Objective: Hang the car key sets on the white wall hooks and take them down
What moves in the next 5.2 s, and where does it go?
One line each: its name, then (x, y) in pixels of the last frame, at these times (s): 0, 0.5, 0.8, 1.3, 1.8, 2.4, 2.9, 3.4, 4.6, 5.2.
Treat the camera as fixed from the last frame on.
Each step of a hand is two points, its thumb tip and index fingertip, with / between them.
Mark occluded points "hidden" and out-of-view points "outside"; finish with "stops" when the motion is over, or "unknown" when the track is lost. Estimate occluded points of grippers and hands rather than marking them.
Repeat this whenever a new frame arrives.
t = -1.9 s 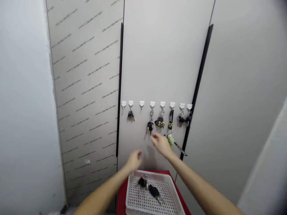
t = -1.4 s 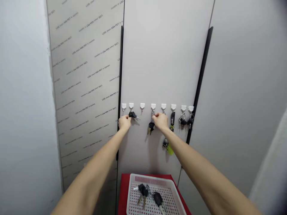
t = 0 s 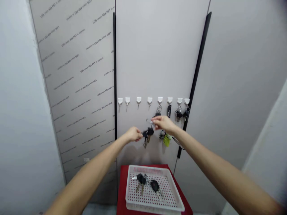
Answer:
small black key set on a ring: (145, 136) (149, 181) hidden hidden hidden hidden hidden hidden hidden hidden
black key bunch with metal clip: (150, 131) (156, 185) (160, 190) (160, 190) (160, 190) (160, 190) (160, 190) (160, 190) hidden hidden
key set with round yellow-black charm: (158, 114) (158, 114) (158, 114) (164, 117) (161, 116) (167, 124) (149, 177) (152, 192) (149, 184) (149, 184)
lanyard key set with green charm: (166, 137) (166, 137) (166, 137) (171, 132) (175, 128) (174, 157) (153, 171) (162, 172) (160, 173) (160, 173)
bunch of several black keys: (178, 114) (178, 114) (178, 114) (178, 114) (178, 114) (178, 114) (178, 114) (178, 114) (185, 109) (172, 144)
black-headed car keys on a ring: (186, 113) (186, 113) (186, 113) (186, 113) (186, 113) (186, 113) (186, 113) (186, 113) (190, 108) (173, 141)
left hand: (143, 137)/(142, 140) (143, 181)/(146, 184) (152, 160)/(151, 157) (161, 112)/(160, 112) (162, 101)/(160, 101) (165, 109)/(163, 112) (151, 160)/(150, 165) (150, 182)/(150, 186) (183, 103)/(182, 105) (172, 136)/(172, 140)
right hand: (152, 123)/(150, 122) (158, 178)/(154, 178) (164, 150)/(162, 151) (172, 113)/(172, 117) (176, 106)/(177, 111) (171, 136)/(174, 141) (156, 170)/(156, 172) (164, 163)/(161, 160) (196, 104)/(192, 105) (177, 137)/(174, 139)

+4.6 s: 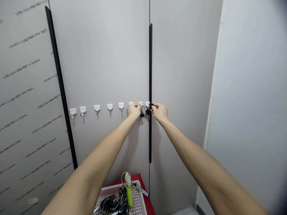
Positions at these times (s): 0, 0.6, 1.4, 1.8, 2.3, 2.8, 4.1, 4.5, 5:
bunch of several black keys: (142, 112) (122, 161) outside hidden hidden hidden hidden hidden hidden
black-headed car keys on a ring: (149, 110) (133, 150) outside (108, 214) (105, 213) (102, 211) (75, 130) (70, 123) (74, 127)
left hand: (139, 106)/(140, 108) (129, 145)/(131, 148) outside (93, 176)/(89, 200) (90, 153)/(97, 177) outside/(101, 211) (66, 136)/(69, 130) (60, 127)/(62, 121) (65, 135)/(68, 130)
right hand: (152, 106)/(150, 107) (135, 145)/(133, 146) outside (107, 187)/(113, 207) (109, 151)/(108, 172) outside (72, 125)/(72, 127) (67, 118)/(68, 120) (75, 137)/(75, 137)

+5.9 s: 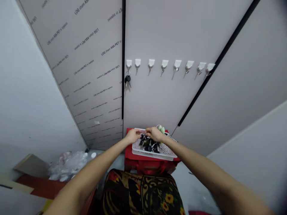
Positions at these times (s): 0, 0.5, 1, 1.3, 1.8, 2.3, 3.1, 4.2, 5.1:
key set with round yellow-black charm: (144, 140) (145, 131) (140, 97) (135, 81) (135, 82) (135, 85) stops
black key pair with silver clasp: hidden hidden (143, 137) (143, 137) (143, 137) (143, 137) (145, 128) (148, 83) (147, 87)
left hand: (140, 137)/(143, 133) (144, 125)/(145, 126) (139, 85)/(138, 84) (132, 79)/(134, 74) (136, 86)/(136, 81) (141, 133)/(142, 130) (147, 132)/(148, 129) (151, 79)/(151, 80) (145, 96)/(143, 95)
right hand: (147, 134)/(146, 136) (150, 125)/(149, 127) (142, 84)/(142, 87) (137, 68)/(137, 70) (138, 74)/(137, 76) (147, 136)/(146, 137) (146, 128)/(145, 130) (152, 66)/(151, 70) (159, 127)/(157, 124)

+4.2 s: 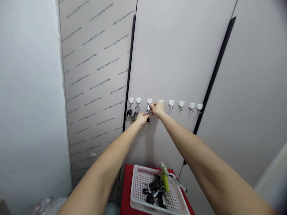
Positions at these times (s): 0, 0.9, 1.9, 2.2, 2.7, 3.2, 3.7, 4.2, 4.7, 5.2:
lanyard key set with green charm: (164, 176) (167, 180) (171, 167) (172, 170) (177, 147) (168, 131) (164, 133) (165, 138) (159, 140) (159, 140)
left hand: (150, 116)/(150, 116) (145, 130)/(143, 129) (147, 155)/(147, 155) (165, 136)/(165, 137) (160, 116)/(158, 114) (159, 112)/(159, 108) (159, 113)/(161, 107) (161, 121)/(161, 115) (150, 182)/(152, 177) (154, 199)/(153, 195)
right hand: (150, 105)/(150, 108) (162, 167)/(159, 162) (169, 154)/(169, 158) (164, 144)/(159, 143) (164, 118)/(160, 121) (162, 111)/(160, 115) (163, 114)/(161, 116) (161, 119)/(159, 123) (160, 182)/(155, 179) (163, 187)/(166, 193)

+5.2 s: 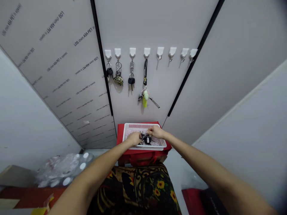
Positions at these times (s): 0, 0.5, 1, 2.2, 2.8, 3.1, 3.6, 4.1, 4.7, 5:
black key bunch with metal clip: (148, 139) (146, 127) (154, 115) (154, 81) stops
bunch of several black keys: hidden hidden (140, 135) (139, 134) (138, 134) (145, 125) (172, 64) (167, 67) stops
left hand: (141, 141)/(141, 139) (141, 129)/(142, 130) (156, 97)/(156, 99) (140, 134)/(142, 130) (135, 137)/(138, 133) (145, 129)/(146, 122) (169, 73)/(168, 66) (163, 75)/(164, 69) (143, 133)/(145, 131) (142, 136)/(143, 134)
right hand: (148, 133)/(151, 136) (147, 121)/(149, 123) (156, 101)/(152, 103) (158, 98)/(157, 96) (144, 135)/(143, 137) (147, 122)/(147, 125) (176, 59)/(175, 62) (172, 61)/(171, 64) (149, 134)/(148, 133) (147, 133)/(147, 136)

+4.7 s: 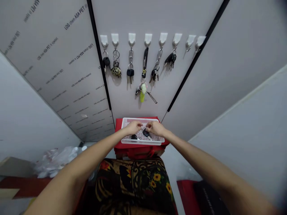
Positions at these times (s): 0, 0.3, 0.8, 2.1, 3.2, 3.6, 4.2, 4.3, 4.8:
small black key set on a ring: (134, 137) (134, 137) (134, 137) (132, 136) (188, 71) (201, 55) (196, 56) stops
large black car key fob: (146, 133) (145, 134) (166, 95) (180, 64) stops
left hand: (141, 128)/(143, 126) (139, 132)/(141, 129) (166, 101)/(167, 95) (131, 117)/(130, 112) (185, 80)/(185, 72) (181, 73)/(180, 69) (153, 86)/(153, 81) (146, 91)/(146, 85) (130, 46)/(101, 3)
right hand: (147, 130)/(146, 129) (145, 129)/(145, 131) (173, 87)/(172, 90) (134, 138)/(131, 136) (189, 66)/(189, 68) (204, 47)/(207, 47) unknown

